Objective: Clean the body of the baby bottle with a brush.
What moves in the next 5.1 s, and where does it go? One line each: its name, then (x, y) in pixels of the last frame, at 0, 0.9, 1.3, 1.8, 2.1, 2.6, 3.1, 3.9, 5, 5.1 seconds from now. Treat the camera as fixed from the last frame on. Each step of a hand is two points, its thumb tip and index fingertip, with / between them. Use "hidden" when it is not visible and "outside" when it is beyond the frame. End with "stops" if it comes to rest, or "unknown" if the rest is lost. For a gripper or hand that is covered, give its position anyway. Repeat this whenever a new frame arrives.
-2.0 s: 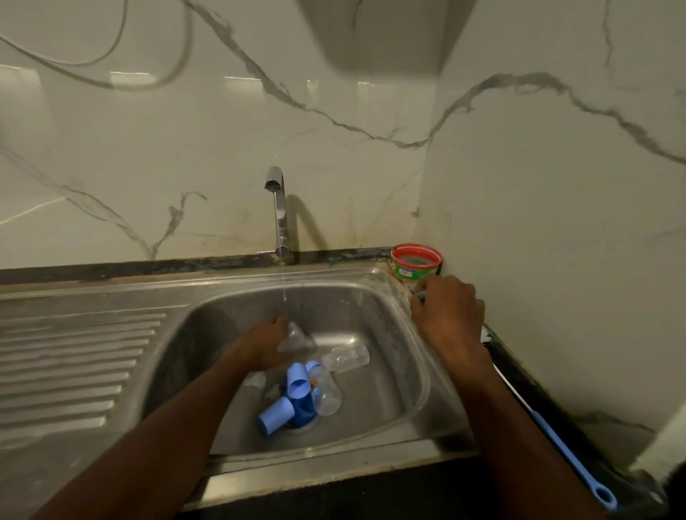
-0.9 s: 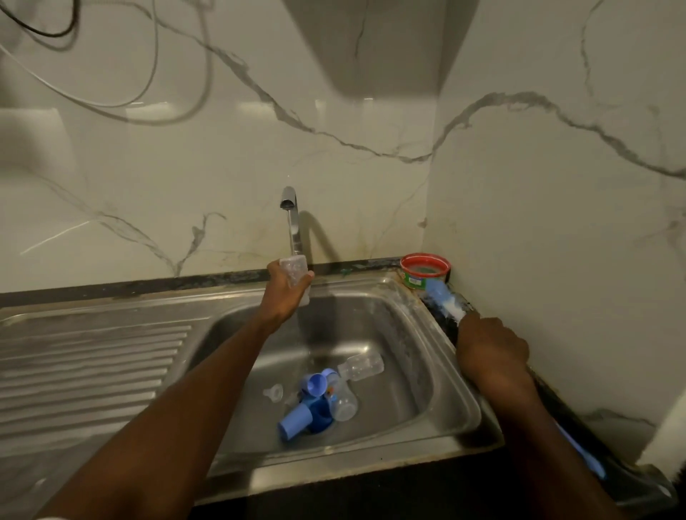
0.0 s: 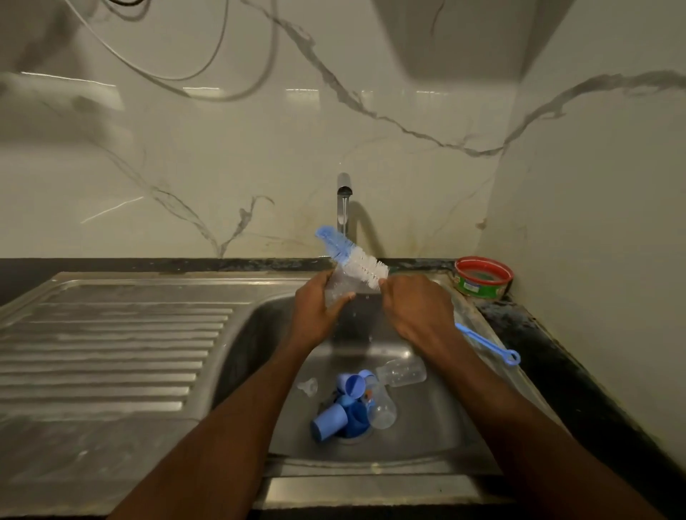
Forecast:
clear plastic baby bottle: (341, 286) (353, 292) (358, 296) (349, 290) (339, 284) (350, 292) (352, 290) (355, 289) (336, 296) (342, 289)
blue and white bottle brush: (375, 273) (376, 274) (381, 273) (381, 277) (388, 283) (384, 279) (378, 275) (377, 269) (370, 284) (362, 298)
left hand: (354, 290)/(338, 271) (365, 301)/(351, 278) (369, 308)/(356, 278) (362, 298)/(347, 276) (351, 289)/(339, 277) (363, 296)/(353, 275) (365, 295)/(356, 276) (369, 295)/(360, 272) (313, 271)/(343, 281) (312, 272)/(338, 281)
right hand: (386, 281)/(392, 294) (383, 278)/(391, 295) (388, 276)/(396, 295) (389, 282)/(395, 301) (393, 286)/(403, 293) (393, 283)/(398, 285) (387, 276)/(392, 274) (383, 270)/(389, 270) (378, 289)/(380, 281) (371, 302)/(372, 294)

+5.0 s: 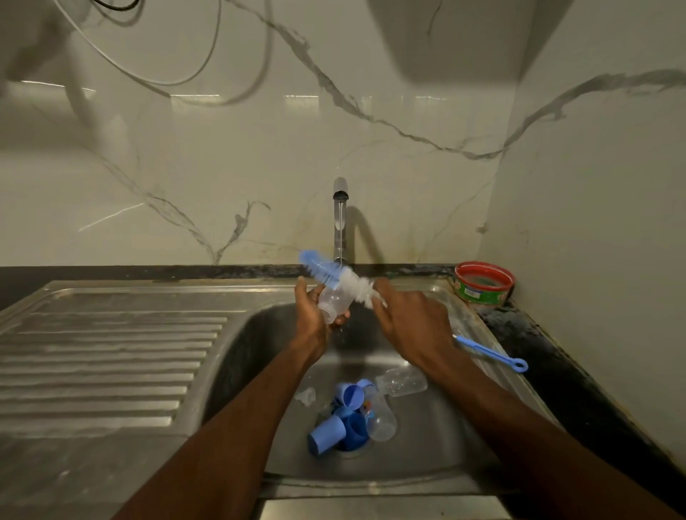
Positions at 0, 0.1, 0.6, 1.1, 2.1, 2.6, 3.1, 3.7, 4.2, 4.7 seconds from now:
clear plastic baby bottle: (333, 303) (339, 297) (339, 290) (346, 297) (340, 298) (350, 289) (331, 298) (345, 294) (347, 297) (346, 290)
blue and white bottle brush: (367, 292) (358, 306) (389, 281) (377, 285) (379, 299) (397, 291) (377, 295) (383, 288) (387, 294) (381, 302)
left hand: (309, 278)/(340, 288) (308, 279)/(335, 288) (323, 284)/(341, 293) (334, 291)/(354, 291) (334, 281)/(352, 280) (339, 282)/(348, 281) (326, 281)/(340, 282) (339, 282)/(348, 280) (352, 286)/(356, 281) (338, 285)/(348, 281)
right hand: (376, 296)/(378, 288) (369, 310)/(370, 302) (400, 287)/(404, 276) (390, 295)/(393, 285) (384, 307)/(386, 298) (402, 303)/(401, 293) (385, 305)/(386, 295) (390, 299)/(392, 289) (394, 302)/(394, 292) (385, 310)/(384, 302)

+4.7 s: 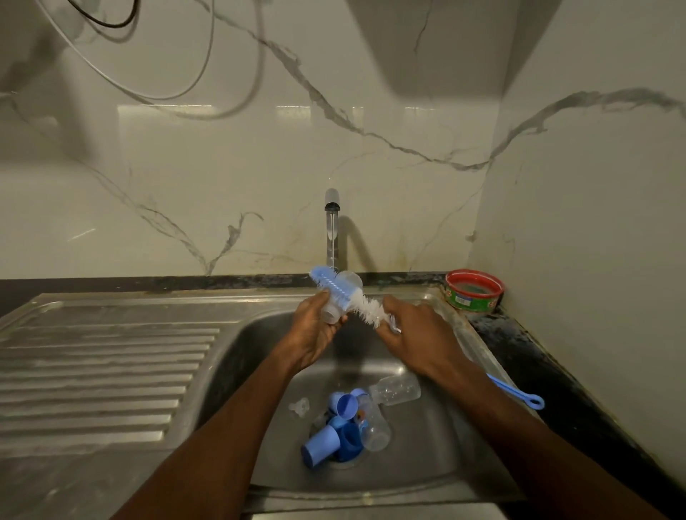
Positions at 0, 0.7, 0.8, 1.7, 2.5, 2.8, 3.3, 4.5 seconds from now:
clear plastic baby bottle: (339, 299) (343, 306) (344, 304) (338, 304) (346, 325) (342, 320) (341, 318) (357, 324)
blue and white bottle brush: (373, 311) (378, 308) (388, 298) (375, 310) (357, 300) (369, 304) (370, 307) (367, 301)
left hand: (331, 295)/(340, 291) (354, 313)/(346, 296) (356, 314)/(350, 296) (335, 298)/(335, 291) (357, 319)/(350, 305) (353, 321)/(345, 302) (351, 321)/(344, 303) (365, 337)/(353, 313)
right hand: (377, 319)/(376, 311) (383, 314)/(384, 303) (395, 305)/(398, 295) (377, 318)/(379, 310) (368, 310)/(370, 292) (379, 312)/(382, 299) (378, 311)/(382, 301) (373, 310)/(378, 295)

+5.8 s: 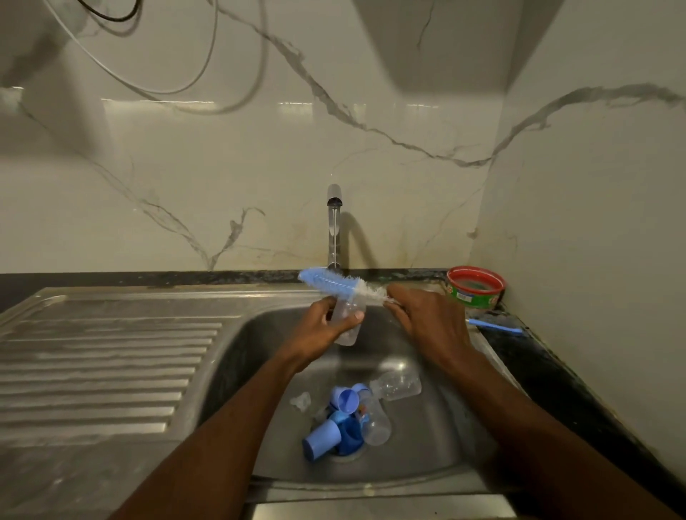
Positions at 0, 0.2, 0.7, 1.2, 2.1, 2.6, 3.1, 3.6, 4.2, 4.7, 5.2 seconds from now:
clear plastic baby bottle: (347, 322) (348, 321) (346, 323) (347, 313) (346, 322) (352, 318) (347, 318) (350, 306) (349, 310) (345, 320) (331, 313)
blue and white bottle brush: (375, 295) (360, 292) (353, 294) (358, 289) (356, 296) (358, 289) (353, 293) (378, 294) (379, 294) (375, 293) (370, 297)
left hand: (362, 313)/(350, 297) (354, 305)/(352, 297) (363, 313)/(348, 296) (364, 314)/(355, 295) (365, 312)/(355, 300) (360, 312)/(352, 301) (364, 311)/(349, 299) (368, 313)/(357, 285) (366, 312)/(356, 286) (355, 303)/(352, 297) (348, 310)/(341, 289)
right hand: (385, 301)/(386, 297) (373, 304)/(377, 297) (364, 302)/(366, 297) (370, 297)/(372, 295) (369, 303)/(371, 302) (371, 301)/(374, 298) (366, 304)/(364, 296) (380, 294)/(387, 292) (382, 292)/(388, 292) (383, 296)/(388, 288) (378, 297)/(382, 286)

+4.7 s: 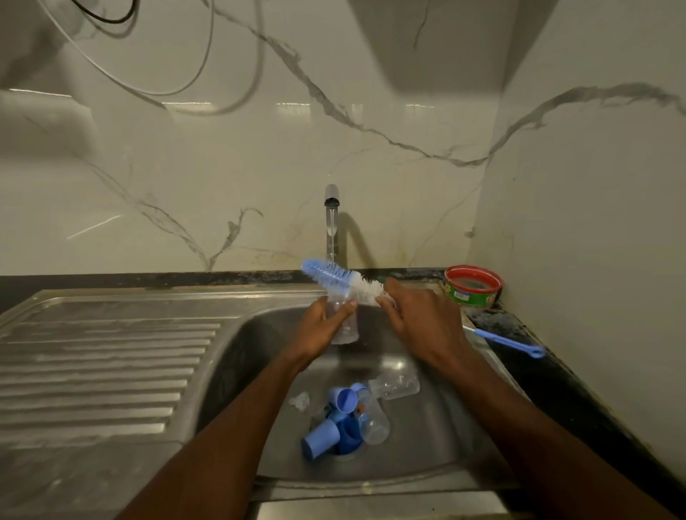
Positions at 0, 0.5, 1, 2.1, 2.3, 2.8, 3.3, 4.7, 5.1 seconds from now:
clear plastic baby bottle: (343, 319) (329, 313) (335, 311) (322, 310) (336, 320) (333, 309) (334, 317) (344, 320) (341, 328)
blue and white bottle brush: (373, 293) (368, 296) (385, 296) (371, 295) (350, 294) (378, 300) (368, 296) (366, 299) (409, 293)
left hand: (353, 303)/(350, 297) (346, 310)/(339, 289) (354, 316)/(345, 293) (338, 302)/(333, 293) (355, 314)/(346, 299) (358, 309)/(346, 291) (354, 303)/(344, 296) (355, 325)/(345, 304) (347, 346)/(339, 307)
right hand: (380, 295)/(386, 288) (376, 297)/(380, 285) (386, 292)/(396, 295) (380, 300)/(386, 300) (359, 301)/(365, 299) (382, 300)/(389, 298) (377, 300)/(381, 295) (372, 302)/(379, 295) (416, 297)/(424, 290)

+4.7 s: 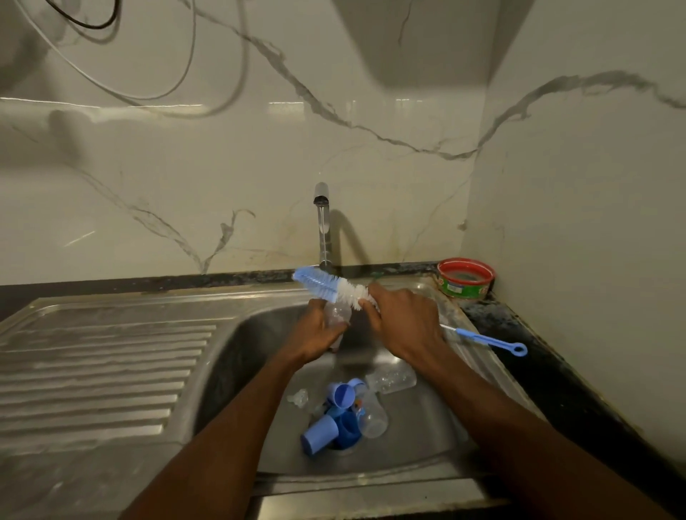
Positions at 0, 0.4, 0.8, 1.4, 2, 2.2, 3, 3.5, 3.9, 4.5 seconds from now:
clear plastic baby bottle: (338, 316) (336, 324) (351, 295) (298, 295) (317, 313) (312, 304) (318, 299) (326, 313) (320, 313) (322, 319)
blue and white bottle brush: (358, 295) (401, 287) (408, 287) (408, 287) (394, 301) (398, 298) (374, 308) (366, 317) (348, 312) (350, 318)
left hand: (349, 321)/(339, 300) (342, 342)/(334, 304) (366, 292)/(348, 267) (302, 299)/(293, 289) (322, 327)/(321, 296) (317, 322)/(312, 291) (320, 311)/(319, 282) (334, 327)/(334, 300) (331, 325)/(330, 296) (334, 334)/(324, 291)
right hand: (364, 298)/(371, 290) (408, 290)/(416, 284) (416, 292)/(425, 287) (404, 281)/(416, 273) (393, 296)/(401, 284) (399, 292)/(409, 281) (375, 310)/(385, 306) (367, 316)/(369, 303) (353, 313)/(357, 302) (351, 317)/(362, 303)

